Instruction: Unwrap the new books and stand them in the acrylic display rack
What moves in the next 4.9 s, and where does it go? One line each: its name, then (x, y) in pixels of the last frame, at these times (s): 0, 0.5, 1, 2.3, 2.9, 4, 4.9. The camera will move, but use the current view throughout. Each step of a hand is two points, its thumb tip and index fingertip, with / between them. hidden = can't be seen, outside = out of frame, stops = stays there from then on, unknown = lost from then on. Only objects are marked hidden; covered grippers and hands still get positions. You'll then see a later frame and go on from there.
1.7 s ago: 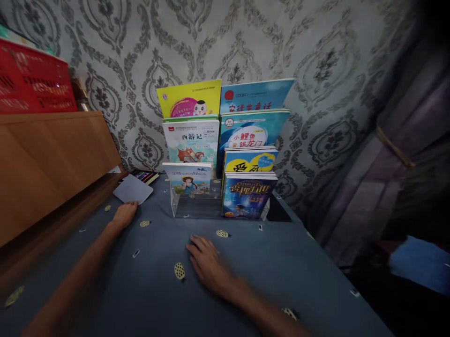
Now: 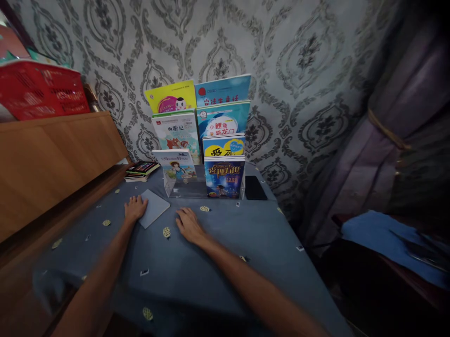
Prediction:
grey-blue notebook: (151, 207) (165, 221) (179, 227) (194, 234) (193, 234) (203, 240) (206, 245)
left hand: (146, 199)/(141, 198) (160, 211)/(151, 212) (167, 218)/(163, 220) (188, 225)/(185, 220) (188, 226)/(191, 216) (203, 205)/(200, 209) (196, 212)/(197, 212)
right hand: (177, 219)/(174, 213) (172, 219)/(167, 218) (182, 219)/(180, 219) (194, 227)/(189, 220) (191, 228)/(189, 217) (213, 245)/(215, 240) (200, 224)/(200, 212)

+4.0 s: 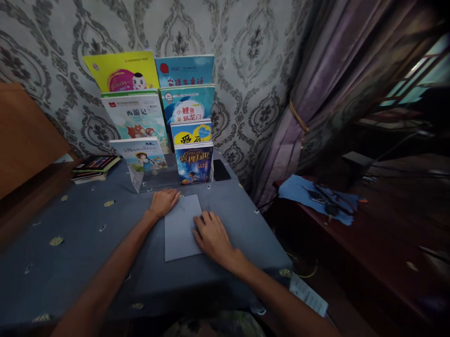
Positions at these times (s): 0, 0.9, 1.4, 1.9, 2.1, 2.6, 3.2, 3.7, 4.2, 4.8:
left hand: (179, 193)/(176, 198) (172, 202)/(173, 201) (172, 202)/(173, 201) (172, 202)/(173, 201) (173, 202)/(175, 202) (176, 203)/(177, 204) stops
right hand: (194, 228)/(194, 223) (178, 213)/(176, 201) (189, 204)/(186, 202) stops

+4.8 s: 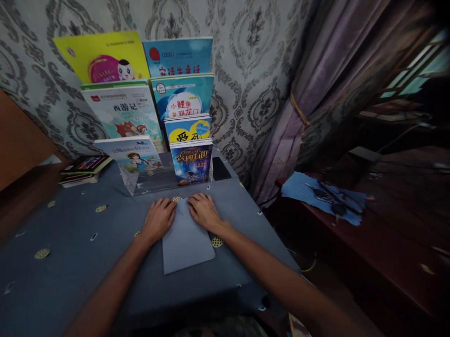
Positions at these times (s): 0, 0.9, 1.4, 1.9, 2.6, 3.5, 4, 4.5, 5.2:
grey-blue notebook: (186, 235) (185, 232) (186, 223) stops
left hand: (174, 209)/(177, 207) (163, 210)/(162, 204) (161, 208)/(167, 203) (168, 210)/(170, 202) (168, 211)/(171, 202) (179, 204)/(179, 204) (187, 199)/(195, 193) (189, 200)/(196, 194) (191, 202)/(197, 196)
right hand: (189, 206)/(186, 204) (190, 206)/(188, 206) (192, 203)/(187, 200) (177, 209)/(171, 202) (172, 210)/(162, 200) (192, 205)/(187, 197) (197, 200)/(193, 192) (197, 205)/(194, 196) (200, 210)/(195, 200)

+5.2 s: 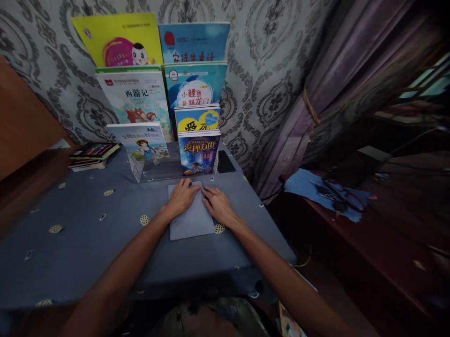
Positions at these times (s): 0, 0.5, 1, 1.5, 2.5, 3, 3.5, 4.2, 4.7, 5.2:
left hand: (196, 191)/(201, 186) (197, 193)/(203, 188) (198, 195)/(203, 190) (202, 200)/(205, 196) (206, 215)/(210, 215) (207, 223)/(212, 220) (207, 236)/(213, 228) (203, 252)/(206, 235) (183, 260)/(186, 240) (175, 252)/(181, 236)
right hand: (203, 199)/(199, 190) (205, 201)/(201, 193) (206, 203)/(201, 195) (207, 210)/(201, 201) (214, 225)/(206, 219) (217, 231)/(208, 225) (218, 239)/(209, 232) (215, 245)/(206, 233) (210, 248)/(201, 237) (204, 245)/(196, 236)

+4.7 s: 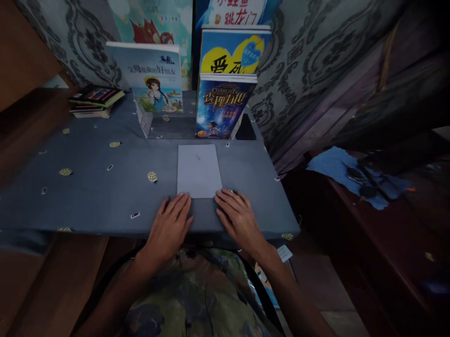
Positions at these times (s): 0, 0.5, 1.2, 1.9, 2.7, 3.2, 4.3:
grey-blue notebook: (198, 170) (198, 170) (202, 172) (207, 163) (202, 172) stops
left hand: (190, 216)/(194, 199) (183, 208)/(190, 195) (184, 172)/(201, 174) (193, 150)/(186, 157) (184, 155)/(188, 149) (189, 156)/(193, 150) (210, 152)/(219, 147)
right hand: (218, 210)/(210, 199) (212, 207)/(204, 197) (206, 157)/(204, 148) (232, 135)/(219, 143) (213, 153)/(209, 145) (191, 160)/(188, 148) (217, 158)/(216, 148)

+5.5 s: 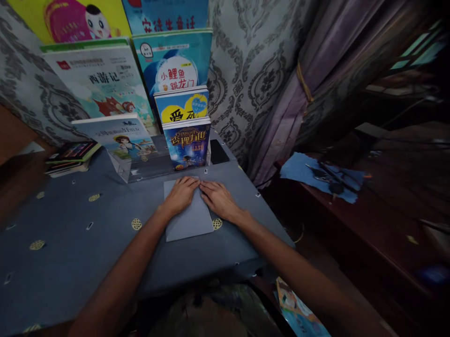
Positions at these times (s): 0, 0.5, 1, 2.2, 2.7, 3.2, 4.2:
left hand: (192, 190)/(202, 183) (192, 192)/(202, 187) (191, 196)/(202, 195) (192, 212)/(207, 214) (194, 221)/(210, 224) (196, 240)/(209, 231) (169, 246)/(179, 233)
right hand: (202, 195)/(196, 187) (203, 201)/(196, 195) (204, 209)/(196, 203) (208, 222)/(201, 222) (211, 232)/(201, 231) (215, 241)/(202, 234) (191, 244)/(179, 240)

